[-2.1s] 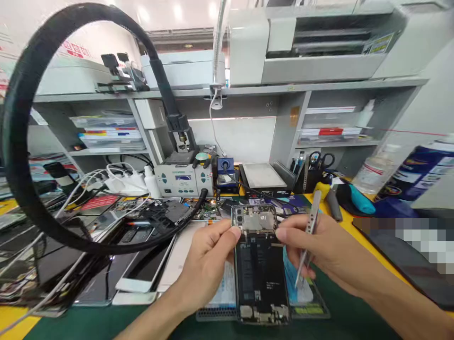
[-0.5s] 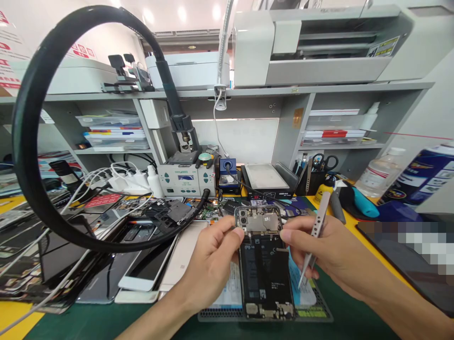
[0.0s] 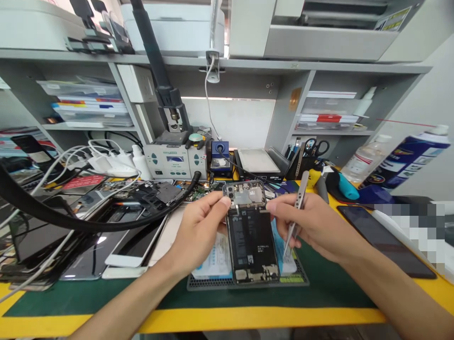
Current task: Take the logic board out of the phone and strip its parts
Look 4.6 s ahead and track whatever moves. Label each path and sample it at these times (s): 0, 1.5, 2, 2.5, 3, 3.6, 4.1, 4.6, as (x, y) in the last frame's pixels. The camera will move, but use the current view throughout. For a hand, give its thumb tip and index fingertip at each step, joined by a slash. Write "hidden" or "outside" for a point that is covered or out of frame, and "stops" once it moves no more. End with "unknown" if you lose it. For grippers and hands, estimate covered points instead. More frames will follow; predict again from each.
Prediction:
opened black smartphone: (250, 231) (248, 227) (248, 223) (247, 224) (242, 231) (244, 245) (248, 251) (248, 249)
perforated metal tweezers: (296, 212) (292, 219) (296, 217) (295, 220) (290, 225) (293, 218) (289, 219) (287, 217)
left hand: (233, 197)/(223, 219) (233, 198)/(232, 213) (241, 209)/(243, 201) (246, 214)/(244, 197) (252, 207)/(242, 196) (254, 218)/(249, 204) (260, 220)/(257, 208) (257, 212)/(263, 209)
right hand: (264, 205)/(279, 227) (259, 220)/(277, 236) (259, 220)/(280, 239) (258, 223)/(278, 241) (254, 233)/(278, 249) (258, 218)/(263, 226) (255, 215)/(269, 233) (254, 214)/(265, 230)

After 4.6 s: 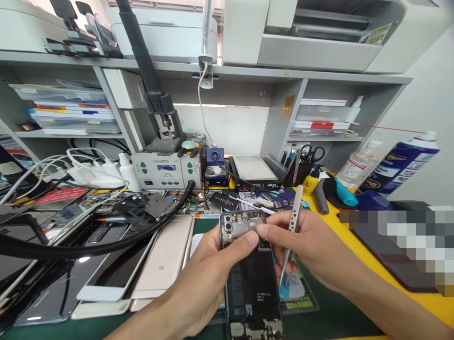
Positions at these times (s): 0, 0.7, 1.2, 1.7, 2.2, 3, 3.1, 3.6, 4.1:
opened black smartphone: (250, 274) (241, 276) (239, 283) (240, 284) (239, 271) (229, 277) (229, 281) (232, 283) (227, 278)
perforated metal tweezers: (291, 232) (291, 239) (290, 241) (289, 244) (293, 236) (309, 200) (315, 198) (300, 191) (281, 222)
left hand: (258, 229)/(264, 224) (246, 225)/(260, 234) (234, 222)/(243, 242) (237, 223)/(240, 241) (250, 233)/(256, 218) (223, 210)/(264, 243) (228, 214)/(271, 258) (234, 217)/(269, 255) (230, 214)/(264, 244)
right hand: (254, 230)/(267, 247) (253, 242)/(274, 258) (248, 259)/(274, 269) (249, 257)/(276, 269) (255, 245)/(274, 260) (290, 211)/(280, 206) (294, 211)/(284, 204) (285, 206)/(277, 205) (294, 231)/(316, 244)

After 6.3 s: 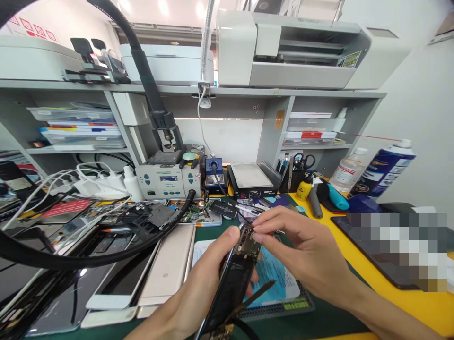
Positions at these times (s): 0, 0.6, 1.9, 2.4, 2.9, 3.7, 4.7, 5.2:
opened black smartphone: (233, 281) (233, 282) (227, 251) (236, 254) (235, 258) (229, 258) (228, 270) (227, 278)
left hand: (237, 226)/(261, 279) (238, 227)/(263, 282) (217, 260)/(233, 217) (240, 273)/(238, 225) (219, 281)/(232, 225) (208, 269)/(236, 225) (198, 238)/(233, 223) (197, 219)/(239, 223)
right hand: (259, 235)/(257, 239) (261, 234)/(257, 238) (241, 241)/(242, 237) (249, 248)/(252, 250) (249, 250)/(250, 255) (247, 248)/(251, 253) (241, 250)/(239, 253) (243, 253)/(240, 250)

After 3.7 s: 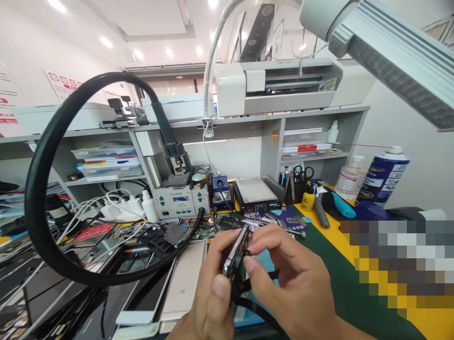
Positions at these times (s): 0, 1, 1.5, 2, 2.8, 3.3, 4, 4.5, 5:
opened black smartphone: (236, 264) (237, 276) (237, 283) (238, 288) (215, 257) (205, 246) (201, 260) (201, 265) (203, 266)
white toothbrush with dark grip: (264, 226) (264, 226) (264, 226) (264, 226) (264, 226) (264, 226) (263, 226) (262, 211) (276, 205)
left hand: (221, 272)/(241, 237) (211, 250)/(239, 236) (209, 234)/(245, 236) (207, 229)/(244, 242) (189, 212)/(231, 223) (191, 208)/(222, 217) (211, 238)/(220, 229) (209, 235)/(225, 233) (208, 230)/(229, 236)
right hand: (251, 256)/(253, 258) (247, 258)/(244, 260) (249, 261)/(245, 258) (274, 245)/(270, 259) (289, 196)/(298, 207) (275, 213)/(276, 215) (263, 226)/(264, 225) (267, 218)/(267, 222) (277, 210)/(273, 217)

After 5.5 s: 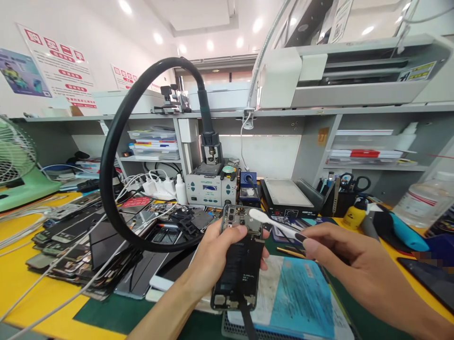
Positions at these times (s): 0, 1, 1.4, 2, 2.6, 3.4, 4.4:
white toothbrush with dark grip: (287, 230) (303, 233) (302, 233) (301, 234) (292, 238) (303, 239) (292, 239)
left hand: (249, 226)/(266, 232) (251, 226)/(265, 231) (250, 226)/(268, 237) (248, 228)/(270, 242) (248, 229)/(267, 237) (248, 228)/(266, 240) (251, 230)/(270, 243)
right hand: (304, 244)/(298, 245) (314, 242)/(309, 244) (315, 242)/(309, 242) (319, 243)/(311, 245) (311, 246)/(305, 245) (320, 250)/(314, 248) (311, 251)/(306, 248)

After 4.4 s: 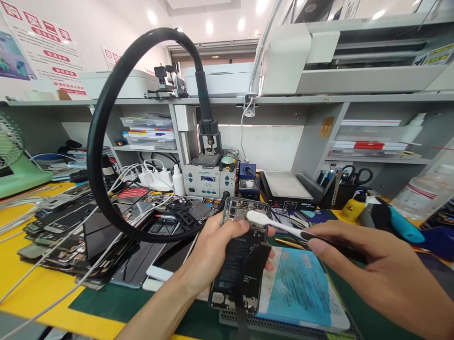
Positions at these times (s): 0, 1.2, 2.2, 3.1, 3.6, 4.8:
opened black smartphone: (240, 254) (240, 256) (240, 260) (241, 258) (238, 258) (241, 264)
perforated metal tweezers: hidden hidden hidden (300, 226) (303, 234) (345, 200)
white toothbrush with dark grip: (294, 231) hidden (311, 232) (312, 228) (302, 225) (302, 225)
left hand: (251, 222)/(271, 235) (252, 222)/(269, 227) (255, 223)/(273, 234) (256, 224)/(272, 237) (259, 228)/(269, 231) (269, 240)/(276, 245)

